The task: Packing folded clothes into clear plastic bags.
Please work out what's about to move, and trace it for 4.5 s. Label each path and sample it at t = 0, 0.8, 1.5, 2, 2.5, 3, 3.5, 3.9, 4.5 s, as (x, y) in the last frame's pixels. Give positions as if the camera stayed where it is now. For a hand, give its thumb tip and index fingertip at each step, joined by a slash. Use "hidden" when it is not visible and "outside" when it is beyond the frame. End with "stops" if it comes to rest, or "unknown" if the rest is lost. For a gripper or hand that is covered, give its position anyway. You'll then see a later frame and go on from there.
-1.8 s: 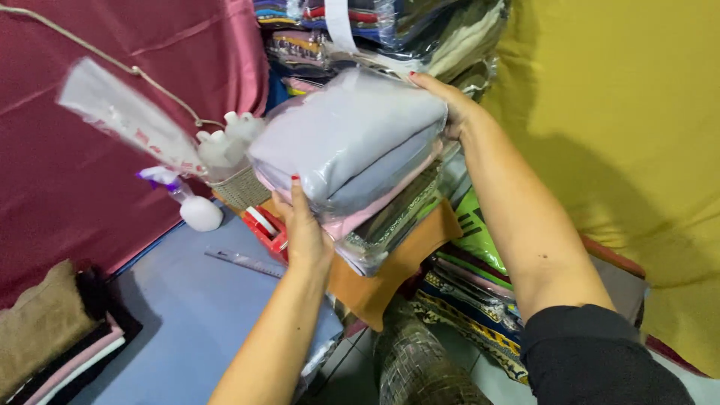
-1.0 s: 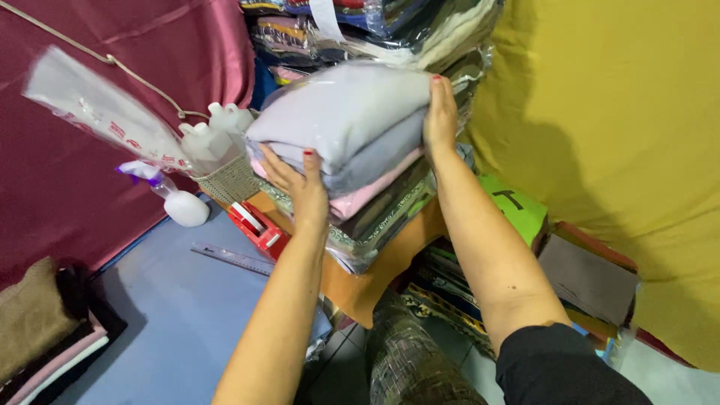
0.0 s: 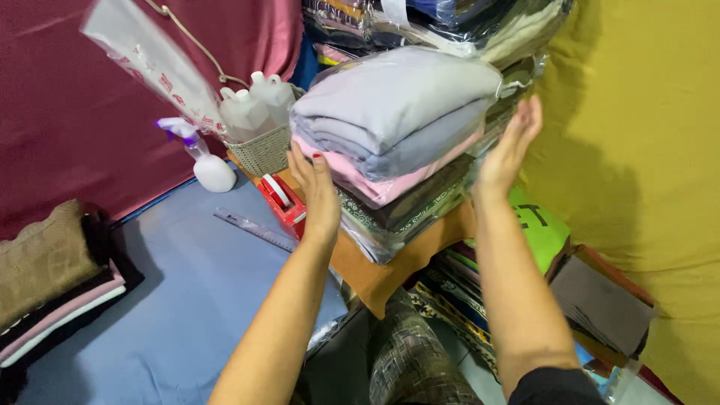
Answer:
stack of folded clothes topped by a brown knit sweater: (51, 281) (51, 281) (62, 272) (57, 277) (72, 283) (139, 297) (169, 330) (169, 338) (192, 327)
left hand: (318, 156)/(292, 137) (245, 311)/(203, 289) (68, 347)/(65, 341) (59, 358)/(59, 353) (61, 351)/(56, 349) (131, 379)/(121, 372) outside outside outside
right hand: (524, 117)/(535, 95) (290, 314)/(283, 306) (162, 246)/(164, 261) (151, 254)/(161, 263) (172, 269)/(167, 272) (237, 282)/(227, 289) (254, 323)/(249, 321) (269, 325)/(260, 320) (286, 324)/(277, 312)

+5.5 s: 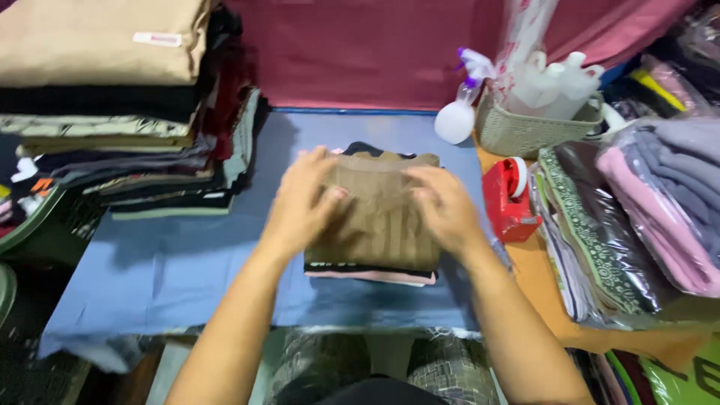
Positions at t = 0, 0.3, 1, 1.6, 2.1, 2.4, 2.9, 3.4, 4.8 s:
clear plastic bag: hidden hidden outside (534, 5) (536, 3) outside outside outside (476, 62)
left hand: (339, 195)/(331, 159) (393, 239)/(357, 176) (477, 123)/(471, 86) (526, 23)/outside (565, 2)/outside outside (556, 15)/outside (549, 18)/outside (399, 104)/(374, 60)
right hand: (417, 195)/(411, 174) (364, 204)/(363, 170) outside outside outside outside outside outside (434, 63)/(425, 78)

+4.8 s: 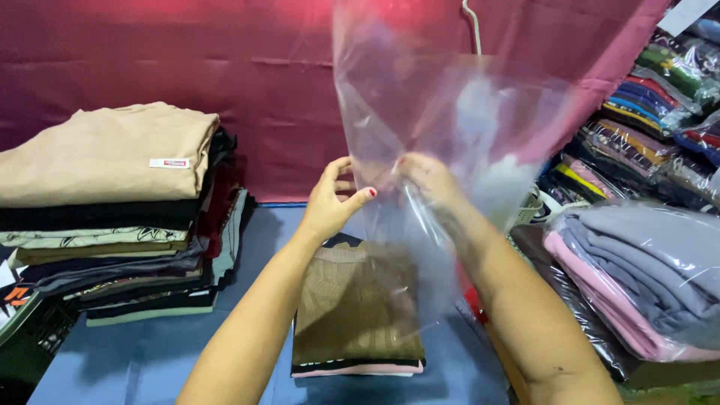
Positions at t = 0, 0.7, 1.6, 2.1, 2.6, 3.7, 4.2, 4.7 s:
stack of folded clothes topped by a brown knit sweater: (358, 306) (358, 306) (358, 306) (358, 306) (358, 306) (358, 306) (361, 275) (367, 274)
clear plastic bag: (433, 158) (361, 195) (298, 209) (291, 221) (311, 210) (325, 209) stops
white spray bottle with purple nozzle: (439, 189) (439, 189) (439, 189) (439, 189) (427, 179) (498, 296) (519, 319) (511, 344)
left hand: (374, 193)/(352, 157) (302, 195)/(302, 187) (229, 220)/(237, 206) (205, 247)/(193, 223) (281, 282)/(281, 255) (293, 269)/(302, 252) (397, 282)/(395, 275) (355, 254)/(349, 244)
right hand: (400, 160)/(394, 171) (442, 158)/(442, 159) (383, 255)/(390, 213) (394, 182)/(387, 171) (437, 191)/(443, 175) (495, 268)/(500, 251) (520, 260)/(509, 254) (494, 289)/(478, 289)

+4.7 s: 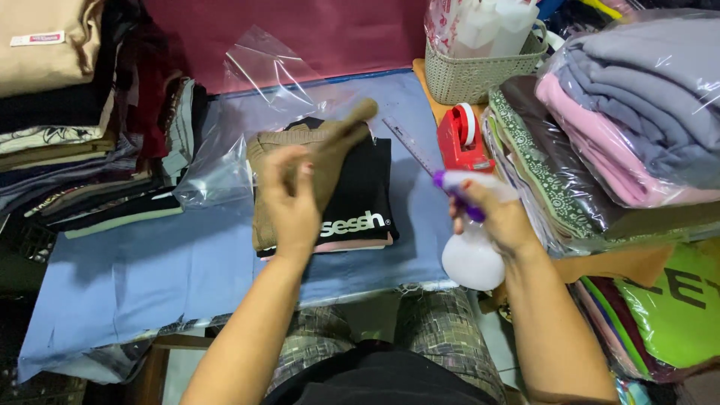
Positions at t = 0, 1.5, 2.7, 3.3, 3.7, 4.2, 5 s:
white spray bottle with purple nozzle: (474, 242) (470, 236) (486, 220) (477, 210) (479, 206) (469, 226) (488, 205)
left hand: (296, 163)/(288, 152) (350, 207)/(362, 195) (323, 179)/(312, 172) (376, 241)/(379, 229) (387, 239)/(387, 220) (305, 167)/(296, 158) (372, 223)/(383, 198)
right hand: (467, 185)/(450, 188) (470, 173)/(456, 168) (471, 152)/(461, 151) (481, 154)/(471, 145) (483, 151)/(476, 143) (427, 179)/(416, 179) (494, 140)/(483, 139)

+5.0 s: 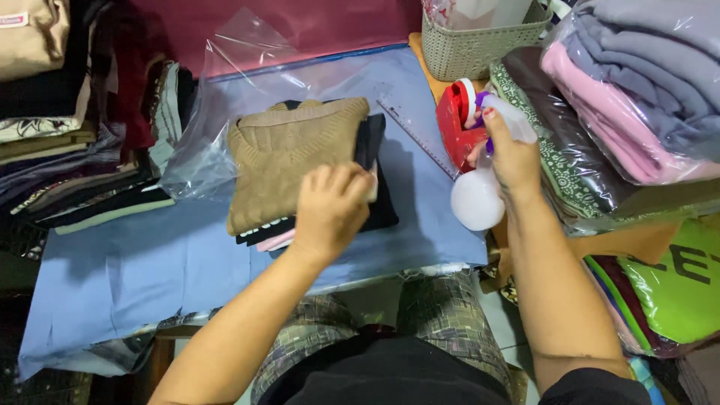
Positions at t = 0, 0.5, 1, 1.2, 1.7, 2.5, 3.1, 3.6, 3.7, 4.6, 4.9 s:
stack of folded clothes topped by a brown knit sweater: (306, 171) (307, 162) (321, 178) stops
clear plastic bag: (242, 96) (242, 96) (242, 96) (242, 96) (242, 96) (249, 90) (299, 157) (335, 175) (331, 194) (369, 197) (356, 212)
white spray bottle with purple nozzle: (483, 181) (458, 209) (464, 187) (458, 182) (415, 68) (405, 43) stops
left hand: (364, 204)/(374, 177) (328, 157)/(320, 132) (344, 178)/(345, 151) (357, 198)/(345, 146) (367, 208)/(354, 155) (209, 137)/(210, 134) (342, 269)/(339, 245) (314, 42)/outside (335, 70)/outside (254, 84)/(258, 73) (248, 52)/(233, 67)
right hand: (489, 113)/(478, 113) (415, 177)/(406, 180) (441, 172)/(468, 128) (443, 218)/(477, 169) (404, 98)/(429, 66) (363, 105)/(361, 100) (336, 76)/(338, 44) (389, 99)/(379, 89) (398, 109)/(390, 106) (378, 75)/(385, 89) (353, 77)/(365, 85)

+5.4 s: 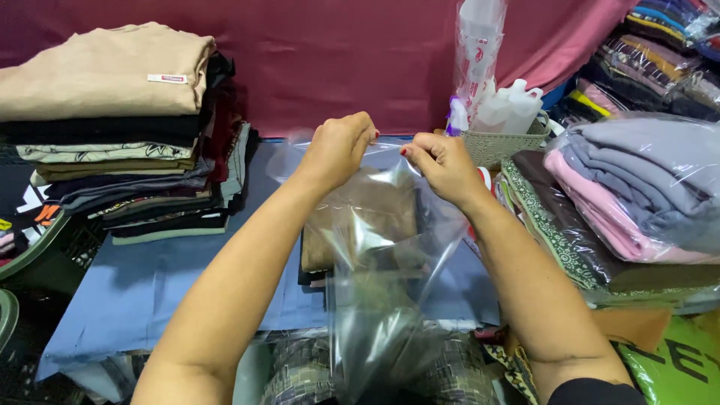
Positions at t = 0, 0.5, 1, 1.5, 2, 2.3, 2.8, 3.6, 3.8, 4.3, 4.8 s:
clear plastic bag: (377, 259) (381, 265) (376, 282) (397, 299) (391, 263) (385, 259) (419, 270) (377, 297) (372, 301) (368, 323) (375, 324)
left hand: (376, 132)/(370, 135) (382, 161)/(366, 165) (382, 193)/(371, 195) (387, 223)/(377, 225) (280, 127)/(292, 162) (355, 147)/(353, 169) (334, 240)/(333, 215) (284, 235)/(305, 236) (268, 270)/(290, 244) (321, 321)/(321, 299) (315, 318)/(321, 291)
right hand: (403, 151)/(410, 161) (404, 164)/(410, 177) (398, 201)/(404, 208) (419, 245)/(421, 249) (439, 231)/(423, 243) (508, 153)/(488, 140) (499, 188)/(480, 206) (452, 281)/(444, 283) (478, 247)/(467, 265) (427, 300)/(424, 293) (453, 297)/(425, 284)

